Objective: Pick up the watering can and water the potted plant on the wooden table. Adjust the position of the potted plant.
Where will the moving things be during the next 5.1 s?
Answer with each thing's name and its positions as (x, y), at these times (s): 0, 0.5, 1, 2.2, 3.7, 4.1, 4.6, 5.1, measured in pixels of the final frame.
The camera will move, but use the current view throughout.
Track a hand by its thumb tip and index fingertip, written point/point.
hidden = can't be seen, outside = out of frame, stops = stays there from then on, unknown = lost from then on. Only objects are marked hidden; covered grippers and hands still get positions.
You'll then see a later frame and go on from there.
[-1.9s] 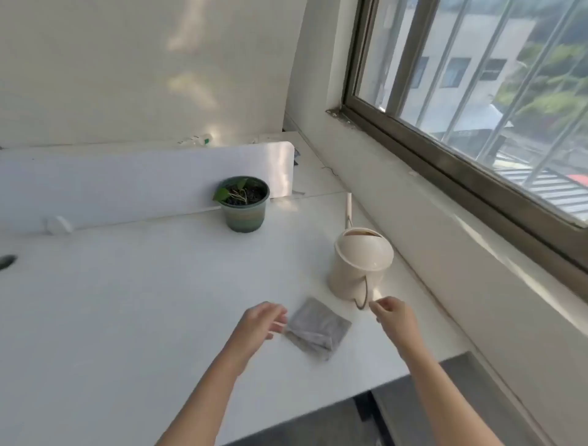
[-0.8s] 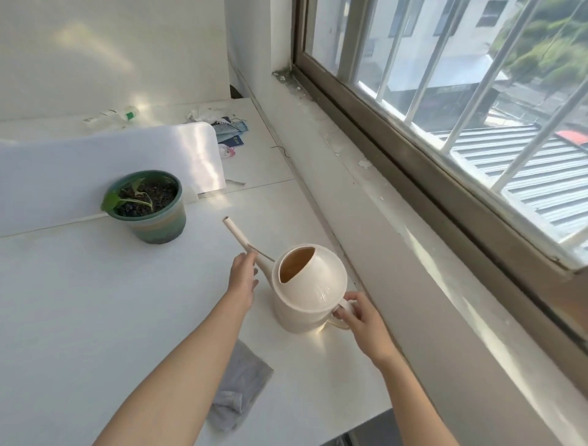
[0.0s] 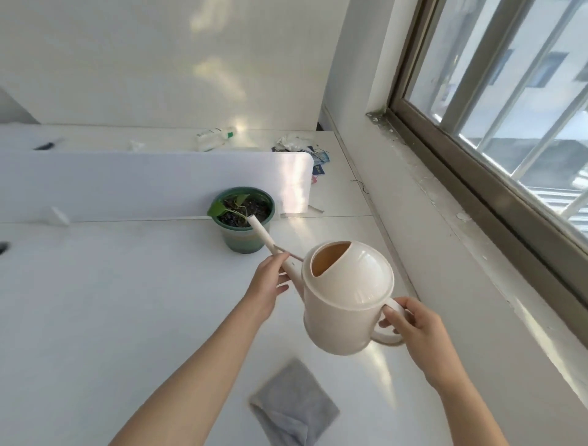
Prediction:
cream watering can: (345, 295) (305, 269) (310, 267) (293, 282) (198, 329) stops
left hand: (286, 253)/(295, 257) (254, 231)/(265, 234) (260, 231)/(273, 236) (237, 235)/(256, 245) (116, 320)/(129, 318) (149, 291)/(156, 290) (194, 206)/(201, 202) (196, 195)/(205, 198)
right hand: (383, 306)/(379, 312) (330, 268)/(326, 259) (332, 258)/(327, 248) (309, 284)/(307, 276) (232, 326)/(233, 331) (278, 277)/(279, 276) (271, 218)/(272, 217) (268, 209)/(268, 205)

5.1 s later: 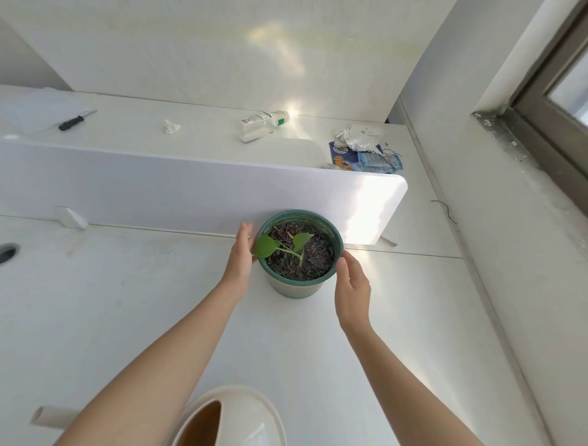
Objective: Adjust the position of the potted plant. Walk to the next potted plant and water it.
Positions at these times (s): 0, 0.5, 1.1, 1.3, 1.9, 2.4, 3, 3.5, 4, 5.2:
cream watering can: (230, 425) (230, 425) (230, 425) (230, 425) (230, 425) (236, 434) outside hidden hidden hidden
left hand: (243, 224)/(253, 222) (232, 236)/(249, 232) (207, 249)/(215, 242) (120, 339)/(143, 329) outside/(91, 416) (101, 445)/(112, 405) outside unknown
right hand: (342, 259)/(339, 247) (352, 255)/(353, 245) (355, 276)/(352, 261) (341, 364)/(323, 354) outside/(299, 440) outside outside unknown

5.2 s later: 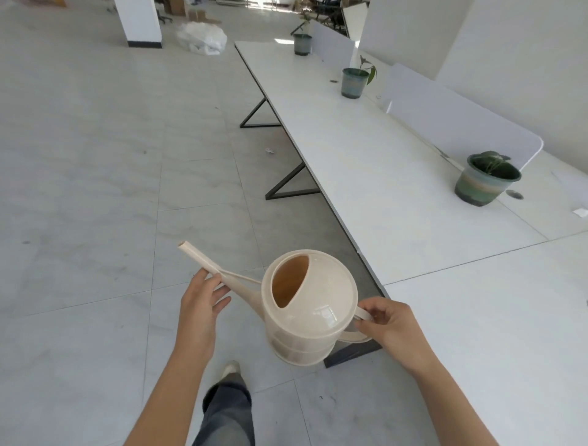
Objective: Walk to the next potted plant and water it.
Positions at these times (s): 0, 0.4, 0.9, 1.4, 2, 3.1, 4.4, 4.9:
cream watering can: (308, 305) (306, 223) (332, 194) (373, 163) (413, 161) (459, 176) (487, 189) (462, 183)
left hand: (218, 272)/(219, 258) (243, 182)/(251, 179) (289, 155)/(294, 148) (344, 127)/(347, 122) (404, 126)/(408, 129) (469, 152)/(472, 155) (498, 170)/(498, 170) (470, 161)/(470, 162)
right hand: (352, 323)/(348, 318) (331, 238)/(331, 233) (355, 207)/(352, 197) (393, 176)/(392, 164) (422, 161)/(427, 142) (464, 155)/(471, 146) (494, 163)/(494, 144) (472, 159)/(476, 148)

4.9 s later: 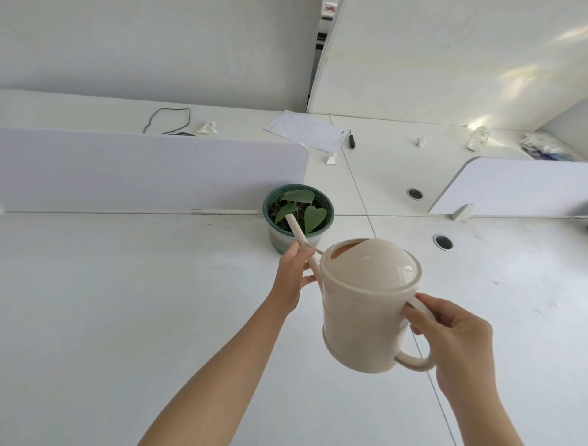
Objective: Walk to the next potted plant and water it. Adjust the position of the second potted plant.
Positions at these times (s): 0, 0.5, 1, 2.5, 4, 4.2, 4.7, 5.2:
cream watering can: (367, 303) (353, 283) (393, 308) (311, 377) (304, 376) stops
left hand: (315, 250)/(318, 253) (308, 232)/(307, 236) (351, 254)/(350, 258) (200, 377)/(213, 376) (271, 203)/(266, 199) (275, 210)/(261, 203) (267, 198)/(257, 204) (228, 219)/(221, 205)
right hand: (403, 307)/(405, 298) (385, 284)/(383, 273) (438, 325)/(441, 319) (364, 407)/(355, 400) (319, 219)/(326, 203) (324, 214)/(325, 203) (328, 219)/(321, 210) (356, 238)/(355, 230)

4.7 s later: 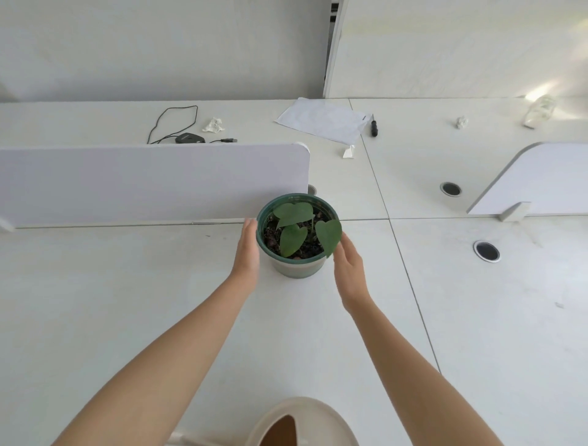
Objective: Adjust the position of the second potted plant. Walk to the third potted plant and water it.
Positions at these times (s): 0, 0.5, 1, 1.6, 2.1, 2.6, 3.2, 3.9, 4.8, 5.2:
cream watering can: (301, 426) (301, 426) (301, 426) (310, 419) (299, 438) outside hidden hidden outside outside
left hand: (258, 215)/(254, 217) (201, 250)/(198, 230) outside/(100, 435) (184, 420)/(186, 400) outside unknown
right hand: (332, 237)/(325, 225) (365, 265)/(366, 251) outside outside outside outside unknown

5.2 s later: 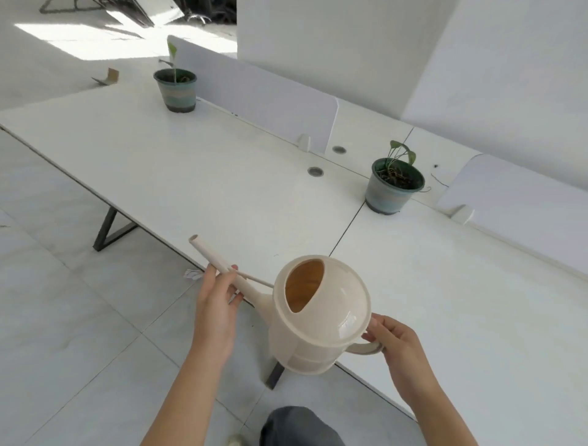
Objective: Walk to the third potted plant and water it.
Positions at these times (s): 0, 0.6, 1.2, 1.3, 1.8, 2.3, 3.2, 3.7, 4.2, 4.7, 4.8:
cream watering can: (318, 314) (386, 242) (439, 230) (442, 228) (434, 215) (454, 226) (402, 228) (357, 238) (351, 237) (354, 233) (354, 233)
left hand: (235, 269)/(237, 257) (334, 201)/(331, 193) (407, 190)/(410, 193) (409, 186)/(412, 191) (402, 180)/(406, 187) (423, 191)/(426, 197) (370, 195)/(373, 199) (315, 200)/(321, 202) (303, 199)/(308, 200) (337, 179)/(344, 180) (356, 175)/(361, 176)
right hand: (364, 322)/(349, 319) (420, 254)/(408, 257) (480, 240)/(466, 246) (482, 233)/(468, 248) (470, 211)/(463, 235) (489, 223)/(481, 244) (433, 231)/(430, 232) (383, 252)/(376, 253) (375, 253)/(368, 255) (405, 230)/(402, 223) (408, 219)/(406, 214)

